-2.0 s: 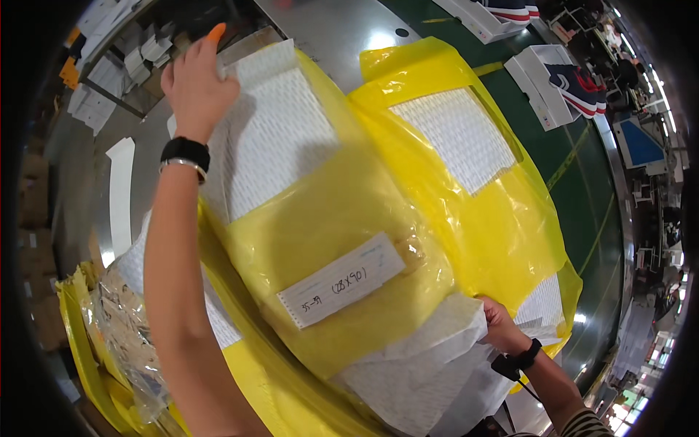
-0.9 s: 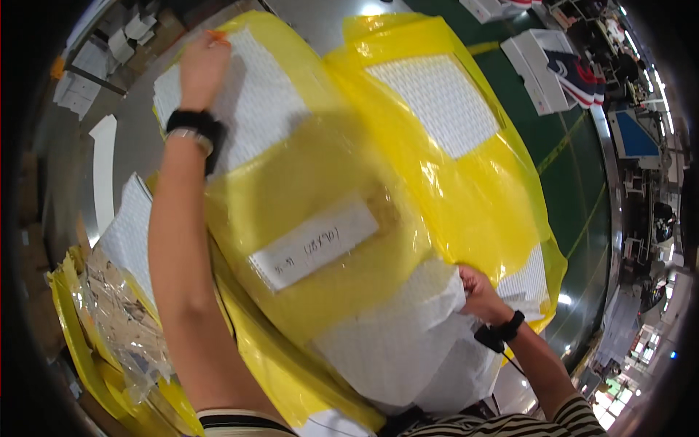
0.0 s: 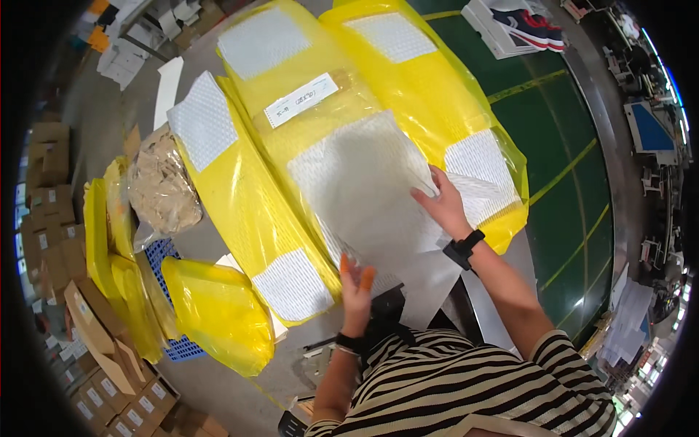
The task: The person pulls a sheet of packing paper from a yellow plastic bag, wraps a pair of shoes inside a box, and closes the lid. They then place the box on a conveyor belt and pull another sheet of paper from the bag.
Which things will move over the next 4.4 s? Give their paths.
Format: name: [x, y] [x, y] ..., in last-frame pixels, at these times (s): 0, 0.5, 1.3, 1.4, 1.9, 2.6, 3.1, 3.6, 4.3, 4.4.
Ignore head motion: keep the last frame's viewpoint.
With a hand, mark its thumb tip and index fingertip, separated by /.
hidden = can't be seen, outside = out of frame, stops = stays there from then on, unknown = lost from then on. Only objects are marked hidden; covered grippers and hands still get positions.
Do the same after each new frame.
white packing paper sheet: [371, 208] [349, 230] [338, 210] [335, 210] [328, 204] stops
white shoe box: [500, 28] [500, 28] [500, 28] [500, 28] [500, 28] [522, 110] [548, 261] [534, 295] [544, 319] [543, 317]
navy sneaker with red trim: [535, 22] [535, 22] [535, 22] [535, 22] [535, 22] [560, 85] [581, 264] [564, 362] [524, 389] [524, 389]
navy sneaker with red trim: [526, 31] [526, 31] [526, 31] [526, 31] [526, 31] [543, 105] [560, 266] [555, 353] [527, 375] [527, 375]
left hand: [367, 268]/[348, 252] [343, 288]/[347, 275] [406, 281]/[415, 258] [406, 281]/[414, 260] [515, 99]/[532, 73] [549, 155]/[551, 155] [522, 302]/[525, 303] [500, 339]/[500, 335] [521, 359]/[521, 355] [528, 361]/[527, 355]
right hand: [412, 195]/[430, 167] [433, 293]/[441, 253] [504, 319]/[502, 311] [505, 321]/[502, 312] [538, 290]/[537, 284] [575, 234]/[576, 228] [571, 290]/[573, 268] [545, 383]/[553, 382] [508, 360]/[528, 340] [506, 360]/[523, 338]

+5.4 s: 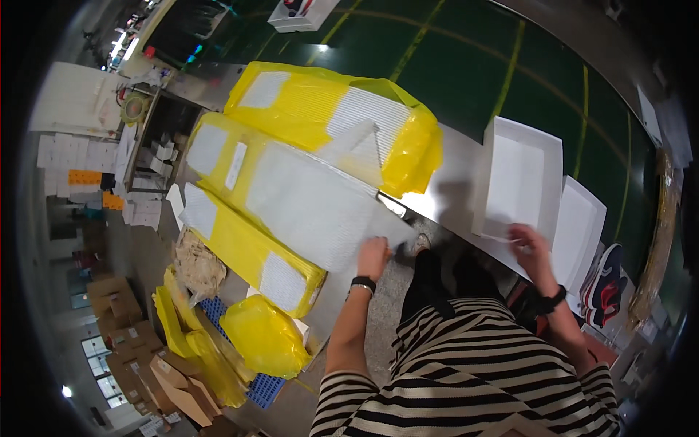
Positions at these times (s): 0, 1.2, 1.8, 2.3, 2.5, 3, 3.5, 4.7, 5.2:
white packing paper sheet: [322, 210] [478, 205] [519, 195] [511, 196] [510, 191] [502, 188] [519, 182] [571, 214] [568, 212]
navy sneaker with red trim: [609, 293] [609, 293] [609, 293] [617, 306] [643, 276] [518, 192] [522, 178] stops
navy sneaker with red trim: [598, 284] [598, 284] [598, 284] [598, 284] [598, 284] [598, 284] [598, 284] [625, 267] [529, 173]
left hand: [396, 251]/[387, 244] [324, 184]/[317, 191] [389, 155]/[380, 160] [391, 160]/[384, 163] [392, 164]/[385, 168] [358, 163]/[358, 161] [498, 212]/[494, 166] [575, 234]/[580, 223] [546, 179]/[538, 170]
right hand: [511, 252]/[511, 229] [592, 246]/[593, 240] [606, 247]/[613, 251] [613, 312]/[624, 312] [634, 291]/[644, 286] [515, 209]/[518, 194] [550, 205]/[557, 177] [612, 298]/[620, 299] [562, 261]/[550, 253]

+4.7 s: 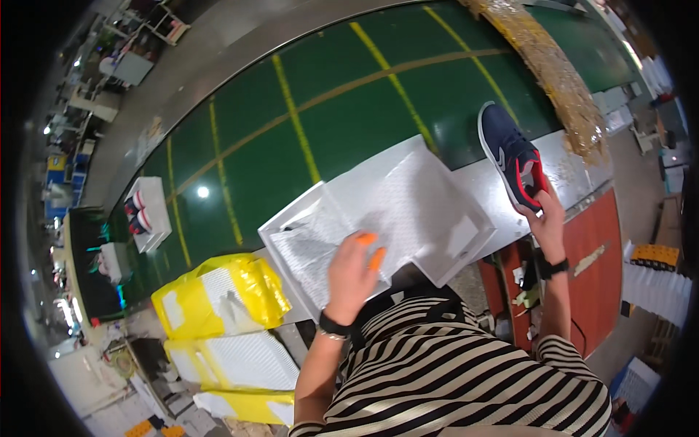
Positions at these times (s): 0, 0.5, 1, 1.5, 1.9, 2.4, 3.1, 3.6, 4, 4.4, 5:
white packing paper sheet: [382, 219] [380, 218] [373, 233] [306, 264] [300, 266] [299, 237] hidden hidden hidden hidden hidden
white shoe box: [317, 246] [317, 246] [317, 246] [317, 246] [317, 246] [317, 246] [348, 239] [459, 191] [561, 39] [561, 39] hidden
white shoe box lid: [442, 224] [442, 224] [442, 224] [442, 224] [442, 224] [267, 263] [346, 231] [470, 168] [564, 34] [564, 34] hidden
navy sneaker with red trim: [511, 156] [302, 249] [337, 237] hidden hidden hidden hidden hidden hidden hidden hidden
navy sneaker with red trim: [134, 204] [134, 204] [134, 204] [134, 204] [134, 204] [134, 204] [134, 204] [134, 204] [134, 204] [134, 204] [144, 193]
navy sneaker with red trim: [140, 224] [140, 224] [140, 224] [140, 224] [140, 224] [140, 224] [140, 224] [140, 224] [140, 224] [140, 224] [151, 214]
left hand: [382, 254]/[375, 241] [304, 257]/[297, 253] [319, 235]/[317, 232] [320, 264]/[309, 239] [311, 259]/[292, 233] [243, 308]/[250, 283] [330, 244]/[315, 242] [303, 231]/[316, 221] [305, 249]/[324, 195] [267, 283]/[277, 252] [179, 235]/[168, 227]
right hand: [521, 209]/[529, 202] [409, 269]/[400, 265] [392, 278]/[391, 261] [363, 316]/[358, 305] [397, 241]/[401, 221] [317, 309]/[287, 275] [388, 229]/[391, 230] [510, 206]/[492, 197] [467, 82]/[440, 61] [249, 243]/[262, 260] [281, 211]/[284, 207]

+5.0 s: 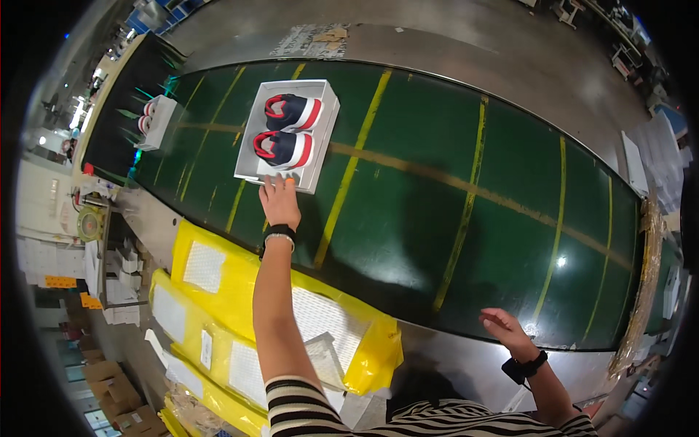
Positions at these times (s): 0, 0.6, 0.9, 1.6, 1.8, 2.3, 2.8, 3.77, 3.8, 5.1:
white shoe box: [287, 137] [490, 289] [515, 346] [524, 391] [459, 382] [491, 375] [488, 362] stops
white shoe box lid: hidden hidden hidden [561, 406] [537, 373] [544, 384] [549, 359] stops
navy sneaker with red trim: [293, 110] [525, 288] [565, 361] [587, 392] stops
navy sneaker with red trim: [283, 149] [504, 329] [539, 382] [574, 390] stops
white packing paper sheet: hidden hidden hidden hidden hidden [289, 377] [289, 377] [337, 394] [338, 396] [464, 387]
left hand: [298, 203]/[292, 182] [490, 351]/[497, 346] [504, 395]/[506, 392] outside/[531, 430] [471, 422]/[476, 418] [442, 415]/[434, 406] [348, 393]/[321, 384] [304, 412]/[293, 403] [309, 412]/[299, 402] [335, 401]/[315, 381]
right hand: [487, 325]/[482, 314] [525, 334]/[523, 311] [556, 397]/[568, 378] [538, 399]/[557, 381] [513, 388]/[513, 382] [524, 399]/[531, 387] [344, 365]/[317, 352] [356, 413]/[364, 406] [356, 416]/[361, 409] [589, 400]/[593, 394]

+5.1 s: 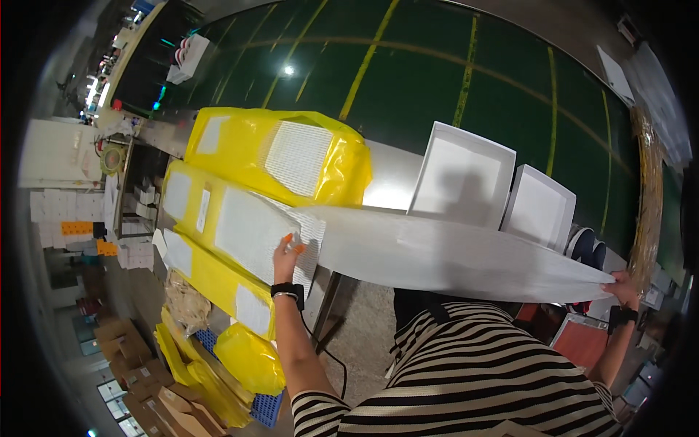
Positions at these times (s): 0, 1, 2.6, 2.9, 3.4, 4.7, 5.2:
navy sneaker with red trim: [597, 257] [597, 257] [597, 257] [592, 279] [460, 193] hidden hidden
navy sneaker with red trim: [581, 247] [581, 247] [581, 247] [581, 247] [581, 247] [581, 247] [582, 265]
white packing paper sheet: [448, 257] [474, 206] [441, 199] [449, 202] [439, 192] [495, 204] [499, 207]
left hand: [305, 251]/[289, 233] [350, 135]/[342, 126] [295, 141]/[290, 146] [307, 149]/[303, 150] [302, 145]/[301, 150] [450, 214]/[465, 173] [436, 241]/[437, 236]
right hand: [601, 288]/[605, 282] [595, 260]/[612, 252] [568, 250]/[586, 239] [589, 285]/[604, 276] [476, 203]/[482, 186] [539, 205]/[550, 193] [571, 300]/[581, 294]

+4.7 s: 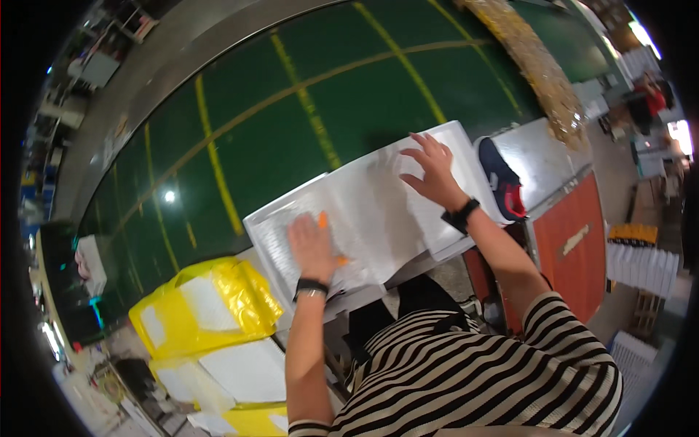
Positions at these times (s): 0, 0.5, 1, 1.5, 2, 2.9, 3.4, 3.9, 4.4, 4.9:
white shoe box: [306, 243] [306, 243] [306, 243] [306, 243] [306, 243] [306, 243] [337, 250] [377, 243] [520, 46] hidden
white shoe box lid: [442, 191] [442, 191] [442, 191] [442, 191] [442, 191] [260, 287] [334, 241] [373, 232] [531, 36] hidden
navy sneaker with red trim: [500, 178] [502, 173] [340, 267] [333, 231] hidden hidden hidden hidden hidden hidden
white packing paper sheet: [371, 213] [376, 213] [378, 215] [386, 217] [300, 252] [322, 248] hidden hidden hidden hidden
left hand: [343, 256]/[322, 215] [349, 289]/[346, 284] [340, 297]/[325, 282] [314, 240]/[298, 228] [314, 264]/[297, 236] [224, 322]/[226, 295] [317, 252]/[306, 254] [329, 239]/[348, 248] [355, 268]/[349, 241] [414, 323]/[409, 295]
right hand: [411, 176]/[412, 157] [518, 210]/[523, 197] [407, 288]/[403, 267] [409, 237]/[404, 230] [352, 304]/[343, 289] [335, 332]/[303, 306] [383, 238]/[390, 225] [421, 242]/[407, 244] [544, 53]/[537, 47] [346, 348]/[364, 341]

